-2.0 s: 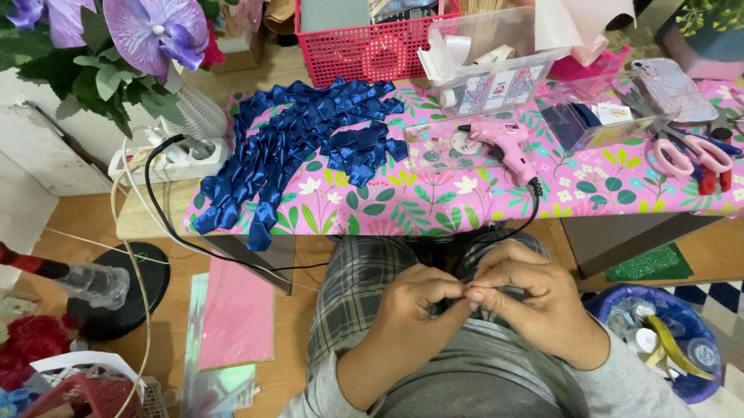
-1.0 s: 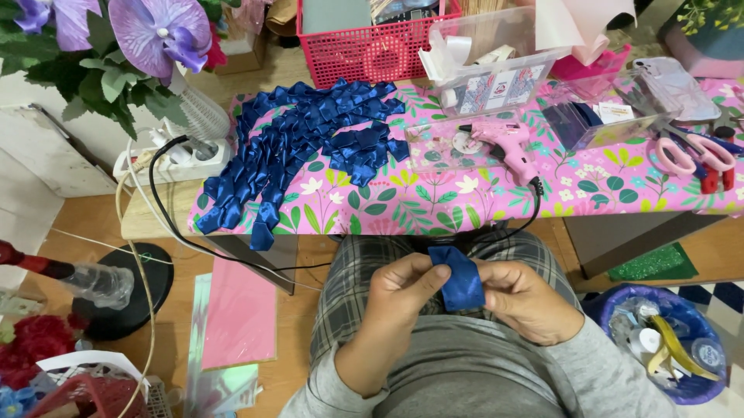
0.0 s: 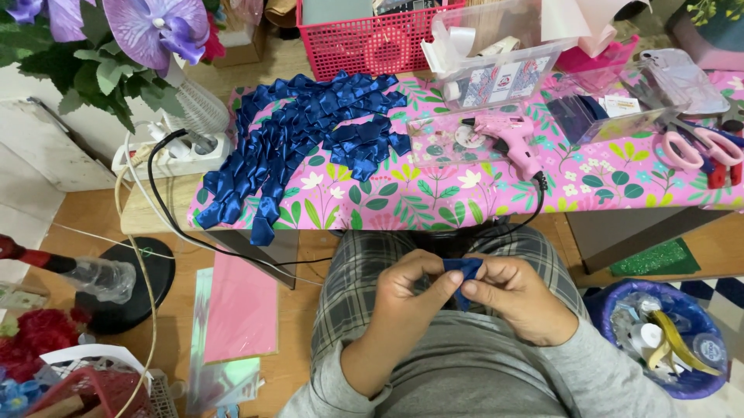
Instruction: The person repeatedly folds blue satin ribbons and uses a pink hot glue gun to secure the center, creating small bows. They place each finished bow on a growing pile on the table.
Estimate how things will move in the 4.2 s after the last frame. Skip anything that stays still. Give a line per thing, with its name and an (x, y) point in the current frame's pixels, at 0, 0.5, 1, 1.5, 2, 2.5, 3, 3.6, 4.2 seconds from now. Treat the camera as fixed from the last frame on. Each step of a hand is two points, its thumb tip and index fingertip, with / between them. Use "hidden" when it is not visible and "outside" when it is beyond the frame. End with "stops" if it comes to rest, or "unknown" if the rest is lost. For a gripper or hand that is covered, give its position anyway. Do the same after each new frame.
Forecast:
blue satin ribbon piece: (462, 278) (462, 283) (467, 283) (468, 278) (457, 260) (465, 258) stops
left hand: (459, 275)/(451, 284) (449, 268)/(453, 266) (451, 271)/(453, 268) (446, 270)/(444, 270) (425, 255)/(428, 254) (434, 257)/(437, 253) (448, 267)/(446, 263) (448, 267)/(450, 260) (447, 268)/(446, 267)
right hand: (464, 286)/(467, 294) (460, 294)/(478, 305) (467, 291)/(482, 301) (484, 280)/(475, 289) (481, 270)/(466, 261) (501, 271)/(471, 269) (496, 272)/(472, 264) (480, 261)/(474, 273) (491, 267)/(463, 251)

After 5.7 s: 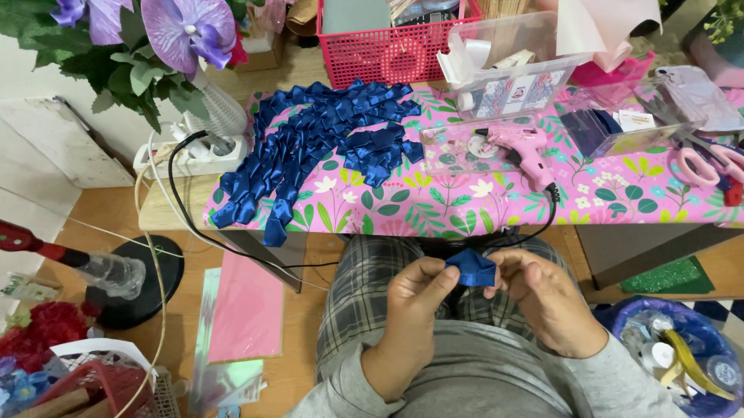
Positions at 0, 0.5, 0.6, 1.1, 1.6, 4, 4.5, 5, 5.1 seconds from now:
left hand: (453, 272)/(446, 273) (465, 277)/(465, 271) (464, 276)/(462, 279) (465, 279)/(462, 282) (463, 280)/(458, 282) (411, 201)/(416, 180) (519, 319)/(528, 311) (530, 317)/(526, 324) (528, 316)/(527, 325)
right hand: (532, 264)/(486, 262) (493, 280)/(493, 294) (495, 284)/(494, 294) (498, 278)/(493, 290) (495, 276)/(494, 285) (700, 202)/(653, 217) (511, 293)/(524, 272) (512, 291)/(507, 276) (511, 292)/(505, 280)

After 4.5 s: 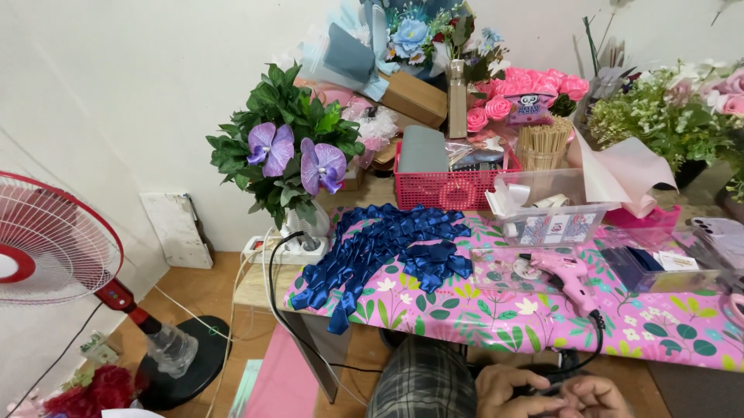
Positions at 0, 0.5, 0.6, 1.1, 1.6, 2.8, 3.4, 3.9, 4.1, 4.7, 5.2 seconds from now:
blue satin ribbon piece: hidden hidden hidden hidden hidden hidden (660, 238) (529, 377) (521, 383) (507, 370) (505, 372)
pink hot glue gun: (565, 274) (565, 274) (565, 274) (565, 274) (565, 274) (565, 274) (565, 274) (565, 274) (565, 274) (572, 274) (647, 305)
left hand: (555, 402)/(566, 400) (566, 403)/(564, 411) (565, 404)/(565, 412) (569, 407)/(563, 416) (569, 415)/outside (531, 401)/outside (527, 391)/(529, 406) (517, 370)/(515, 381) (508, 368)/(498, 383) (495, 361)/(483, 376) (498, 357)/(499, 365)
right hand: (564, 414)/(575, 391) (565, 412)/(558, 395) (563, 413)/(556, 399) (560, 409)/(548, 403) outside/(545, 414) (644, 261)/(650, 239) (666, 228)/(674, 216) (523, 360)/(519, 326) (551, 327)/(548, 300) (566, 284)/(589, 285) (613, 324)/(612, 312)

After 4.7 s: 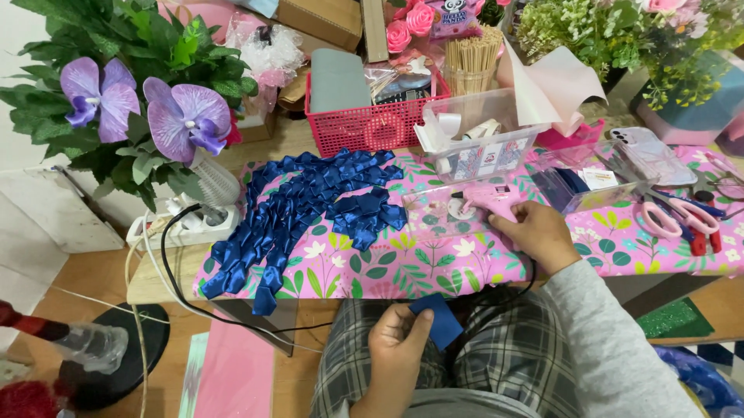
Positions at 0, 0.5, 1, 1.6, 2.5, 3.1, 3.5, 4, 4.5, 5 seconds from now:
blue satin ribbon piece: (438, 319) (436, 324) (457, 347) (461, 351) (453, 351) (448, 348) (446, 345) (439, 343) (431, 319) (430, 321)
pink hot glue gun: (496, 206) (565, 236) (533, 370) (520, 363) (533, 355) (528, 353) (527, 351) (540, 343) (501, 387) (492, 387)
left hand: (427, 312)/(416, 330) (429, 311)/(430, 318) (449, 329)/(446, 341) (454, 339)/(449, 346) (444, 334)/(445, 342) (440, 329)/(438, 345) (439, 328)/(437, 345) (430, 324)/(424, 344) (418, 313)/(420, 323) (419, 314)/(414, 338)
right hand: (491, 218)/(512, 214) (535, 261)/(534, 248) (493, 380)/(500, 375) (484, 372)/(488, 361) (496, 367)/(498, 324) (493, 366)/(490, 327) (493, 363)/(489, 324) (507, 356)/(503, 323) (470, 399)/(458, 362) (463, 400)/(493, 403)

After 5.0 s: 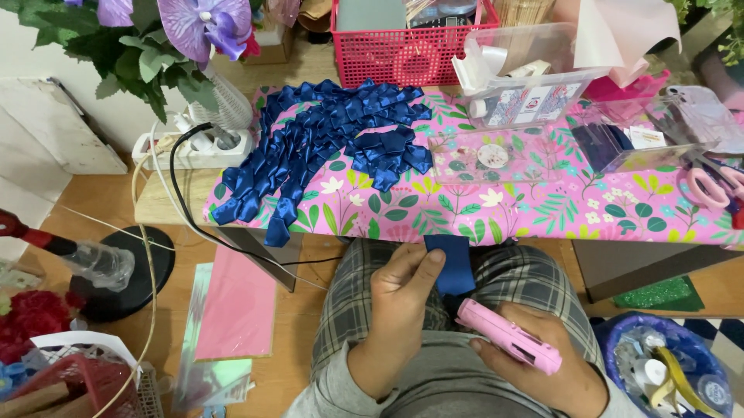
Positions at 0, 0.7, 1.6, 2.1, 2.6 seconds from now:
pink hot glue gun: (505, 333) (514, 330) (519, 326) (514, 324) (533, 256)
left hand: (440, 256)/(432, 280) (438, 256)/(434, 276) (434, 255)/(432, 270) (432, 252)/(419, 282) (425, 249)/(420, 272)
right hand: (473, 343)/(504, 348) (480, 337)/(503, 342) (486, 335)/(505, 336) (487, 332)/(515, 339) (528, 287)/(538, 260)

